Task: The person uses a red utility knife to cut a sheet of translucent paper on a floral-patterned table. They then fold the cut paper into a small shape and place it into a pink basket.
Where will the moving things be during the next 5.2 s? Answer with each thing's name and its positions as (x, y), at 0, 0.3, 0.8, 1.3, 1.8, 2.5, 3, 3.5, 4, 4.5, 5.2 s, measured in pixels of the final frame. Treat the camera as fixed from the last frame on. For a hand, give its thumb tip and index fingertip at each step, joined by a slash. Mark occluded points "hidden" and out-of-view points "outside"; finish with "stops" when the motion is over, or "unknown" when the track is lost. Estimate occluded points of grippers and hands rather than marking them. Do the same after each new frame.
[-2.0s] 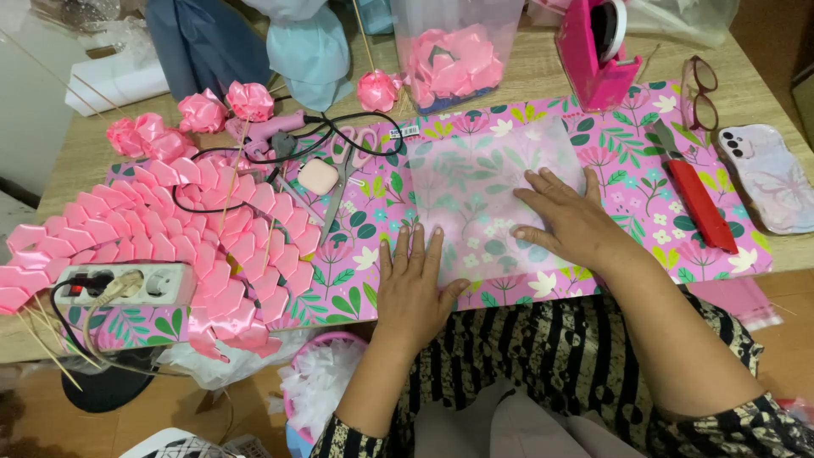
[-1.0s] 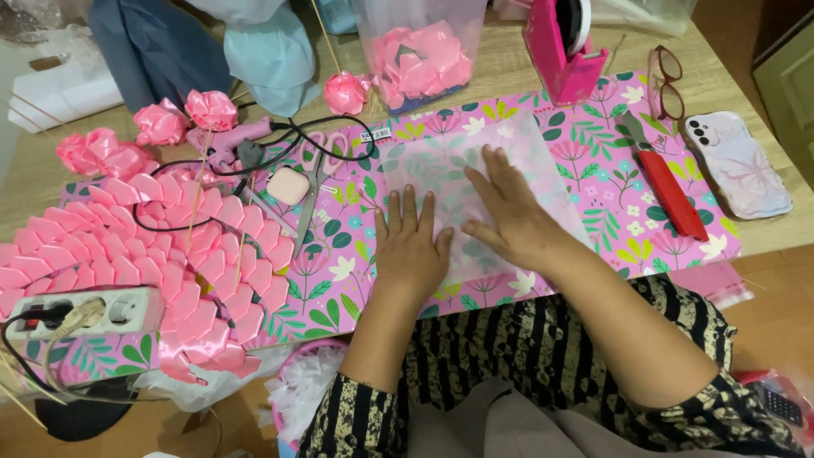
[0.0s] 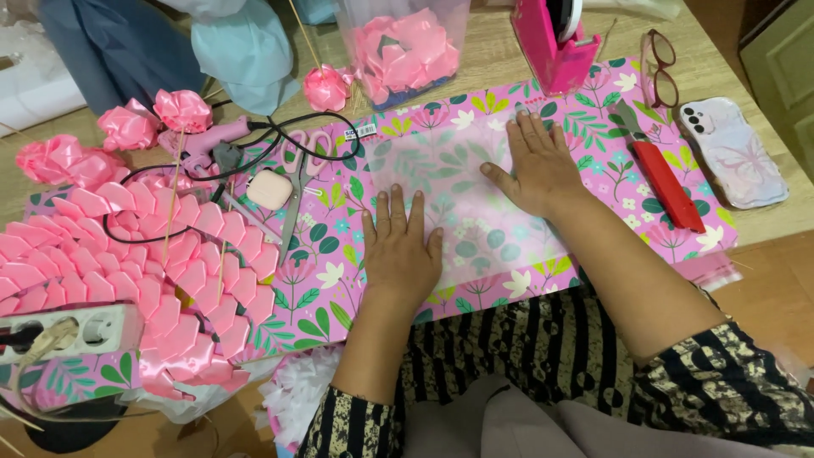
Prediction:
red utility knife: (656, 167) (656, 167) (641, 186) (626, 206) (537, 330) (568, 307) (609, 283) (626, 284) (627, 284) (608, 272) (612, 254)
right hand: (479, 163)/(511, 126) (501, 178)/(534, 124) (581, 174)/(620, 120) (629, 240)/(642, 198) (550, 357)/(540, 314) (574, 333)/(572, 287) (610, 309)/(621, 268) (627, 312)/(637, 273) (629, 313)/(637, 274) (607, 298)/(613, 261) (611, 277)/(617, 254)

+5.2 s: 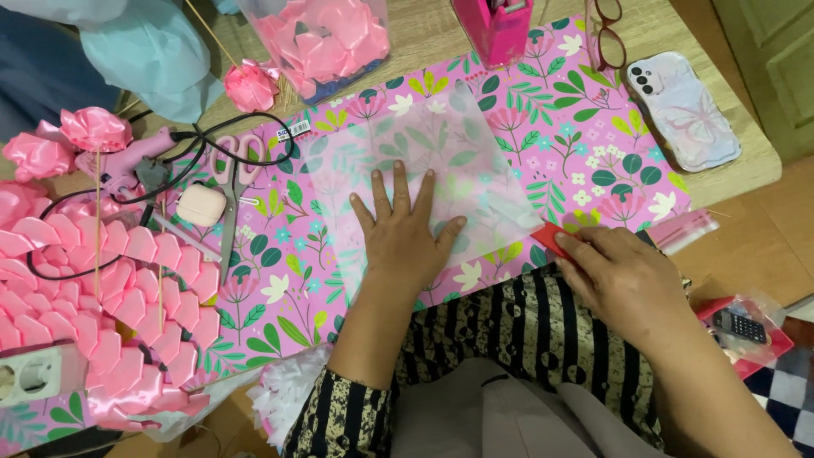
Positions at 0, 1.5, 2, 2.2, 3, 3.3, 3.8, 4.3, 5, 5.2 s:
red utility knife: (555, 239) (547, 199) (541, 193) (543, 187) (544, 171) (531, 169) (537, 158) (534, 145) (528, 132) (519, 133)
right hand: (558, 261)/(562, 237) (547, 217)/(553, 198) (544, 211)/(548, 191) (549, 207)/(552, 184) (549, 188)/(554, 170) (535, 186)/(539, 168) (540, 173)/(545, 157) (536, 159)/(542, 143) (529, 146)/(533, 130) (522, 146)/(525, 131)

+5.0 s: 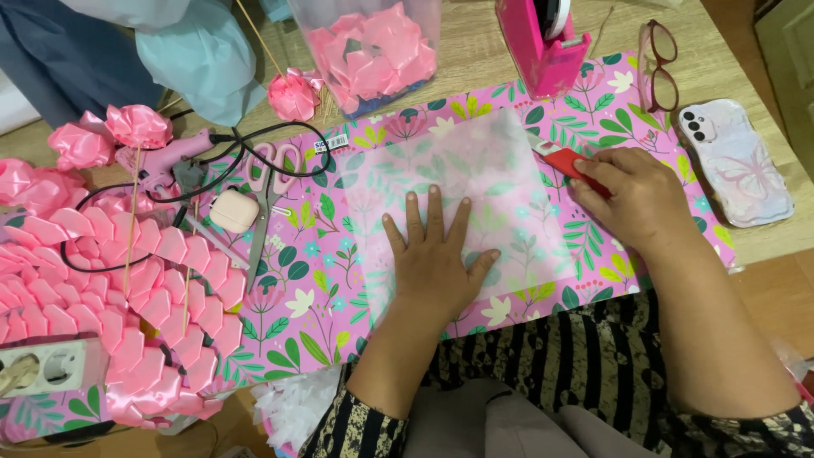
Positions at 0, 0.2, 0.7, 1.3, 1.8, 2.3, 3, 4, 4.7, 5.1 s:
red utility knife: (572, 167) (562, 166) (564, 156) (570, 147) (572, 141) (597, 165) (605, 168) stops
translucent white paper sheet: (454, 210) (454, 210) (454, 210) (454, 210) (454, 210) (454, 210) (454, 210) (467, 253) (460, 252) (456, 249)
left hand: (495, 249)/(465, 199) (495, 249)/(465, 199) (495, 250)/(466, 199) (494, 252)/(465, 199) (496, 252)/(466, 200) (495, 250)/(464, 199) (431, 358)/(418, 304) (369, 284)/(346, 257) (356, 259)/(330, 230) (360, 263)/(330, 227)
right hand: (572, 181)/(578, 166) (564, 180)/(569, 166) (569, 166)/(571, 154) (571, 159)/(575, 146) (572, 153)/(577, 137) (597, 182)/(608, 164) (554, 321)/(553, 293) (545, 232)/(547, 226) (512, 205)/(525, 173) (511, 206)/(524, 171)

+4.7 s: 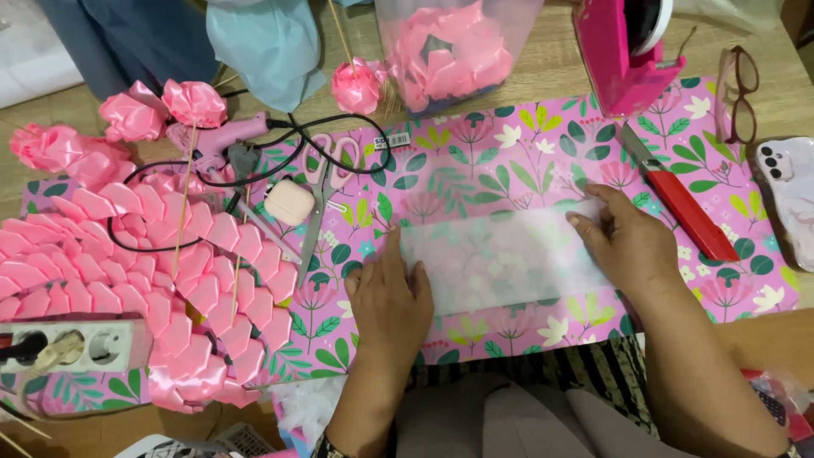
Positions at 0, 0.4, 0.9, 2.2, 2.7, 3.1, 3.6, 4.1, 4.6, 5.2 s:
translucent white paper sheet: (504, 260) (501, 256) (498, 249) (505, 249) (509, 257) (509, 257) (509, 257) (513, 256) (505, 277) (487, 244)
left hand: (415, 263)/(393, 231) (417, 266)/(393, 228) (413, 266)/(423, 248) (482, 285)/(486, 257) (535, 365)/(482, 295) (450, 337)/(437, 301) (421, 313)/(427, 307) (420, 304)/(427, 302) (446, 358)/(449, 359) (539, 409)/(532, 390)
right hand: (574, 221)/(589, 188) (574, 221)/(590, 186) (579, 217)/(593, 184) (538, 342)/(581, 263) (544, 341)/(584, 264) (544, 340)/(583, 265) (559, 355)/(556, 324) (563, 353)/(529, 333) (569, 290)/(546, 307) (515, 241)/(505, 193)

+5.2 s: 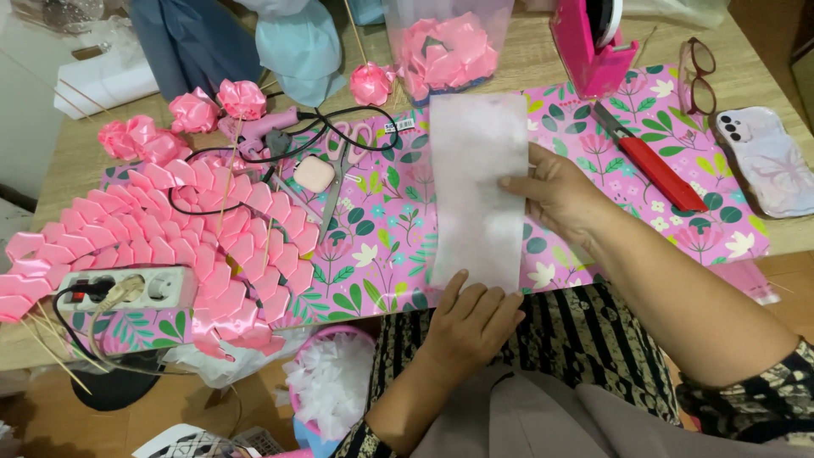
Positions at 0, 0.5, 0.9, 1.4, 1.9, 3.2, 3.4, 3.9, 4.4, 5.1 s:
translucent white paper sheet: (480, 193) (498, 189) (499, 215) (505, 217) (507, 221) (497, 191) stops
left hand: (523, 311)/(517, 299) (493, 297)/(487, 274) (489, 290)/(473, 254) (488, 289)/(475, 261) (488, 290)/(478, 263) (485, 291)/(474, 255) (486, 292)/(475, 255) (484, 289)/(477, 257) (500, 194)/(486, 161) (517, 198)/(494, 163)
right hand: (501, 184)/(492, 149) (514, 153)/(543, 91) (522, 190)/(514, 171) (560, 170)/(555, 135) (556, 165)/(561, 144) (490, 207)/(486, 177) (491, 213)/(490, 183) (491, 213)/(494, 182) (497, 207)/(495, 178) (508, 220)/(527, 178)

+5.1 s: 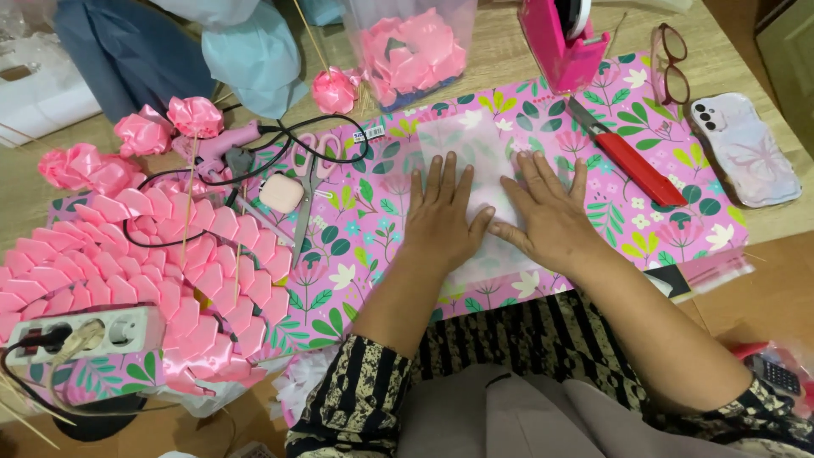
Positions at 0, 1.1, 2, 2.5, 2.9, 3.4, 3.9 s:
red utility knife: (625, 153) (625, 153) (625, 153) (625, 153) (625, 153) (626, 149) (605, 249)
left hand: (494, 206)/(469, 168) (499, 215)/(481, 169) stops
right hand: (487, 228)/(504, 181) (471, 167)/(500, 138) (492, 186)/(507, 167) (513, 261)/(530, 215) (528, 319)/(547, 268) (629, 163)/(649, 133) (611, 286)/(612, 242)

